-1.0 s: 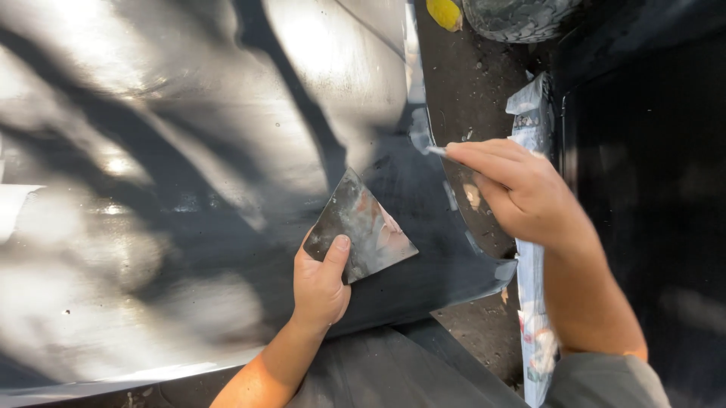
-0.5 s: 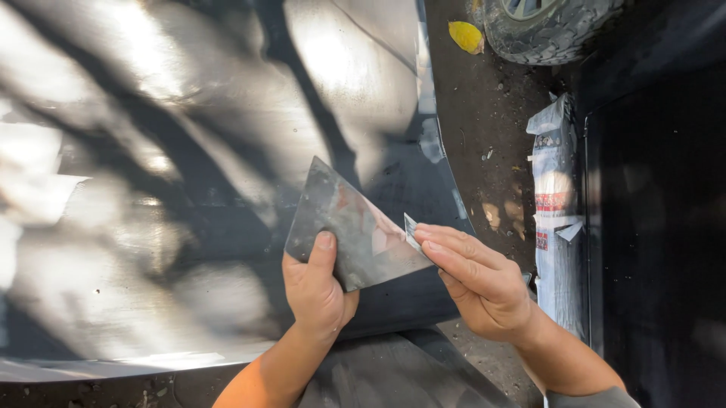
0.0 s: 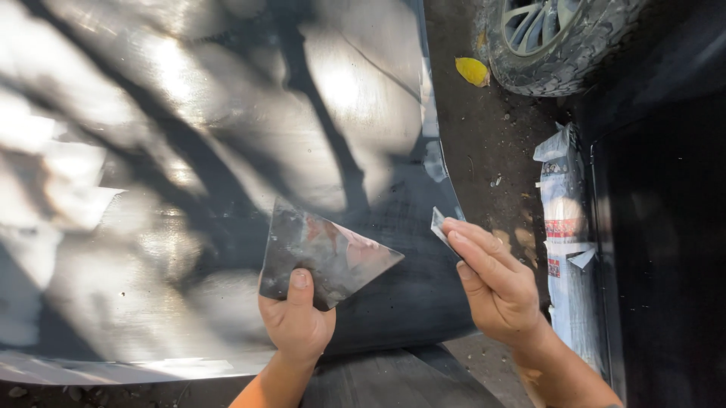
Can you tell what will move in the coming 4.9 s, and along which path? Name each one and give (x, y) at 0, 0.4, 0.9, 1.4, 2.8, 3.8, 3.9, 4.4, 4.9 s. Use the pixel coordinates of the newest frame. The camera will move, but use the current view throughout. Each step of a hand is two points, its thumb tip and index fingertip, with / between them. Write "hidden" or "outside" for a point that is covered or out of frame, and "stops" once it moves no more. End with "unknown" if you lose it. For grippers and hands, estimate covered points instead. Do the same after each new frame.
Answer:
large metal putty scraper: (322, 252) (330, 265) (321, 373) outside outside outside outside outside outside
small metal putty scraper: (440, 227) (408, 267) (362, 380) outside outside outside outside outside outside
left hand: (302, 271)/(301, 234) (322, 290)/(313, 255) outside/(319, 368) outside outside outside outside outside outside
right hand: (458, 262)/(449, 238) (429, 300)/(420, 274) outside outside outside outside outside outside outside

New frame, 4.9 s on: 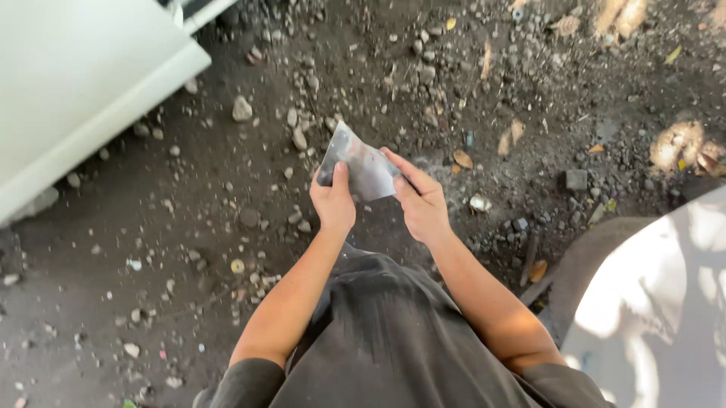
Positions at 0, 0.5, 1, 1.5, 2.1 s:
large metal putty scraper: (349, 162) (351, 17) outside outside outside
small metal putty scraper: (383, 176) (359, 87) outside outside outside
left hand: (339, 164)/(343, 158) (336, 7)/(337, 11) outside outside outside
right hand: (396, 179)/(390, 154) (376, 86)/(365, 66) outside outside outside

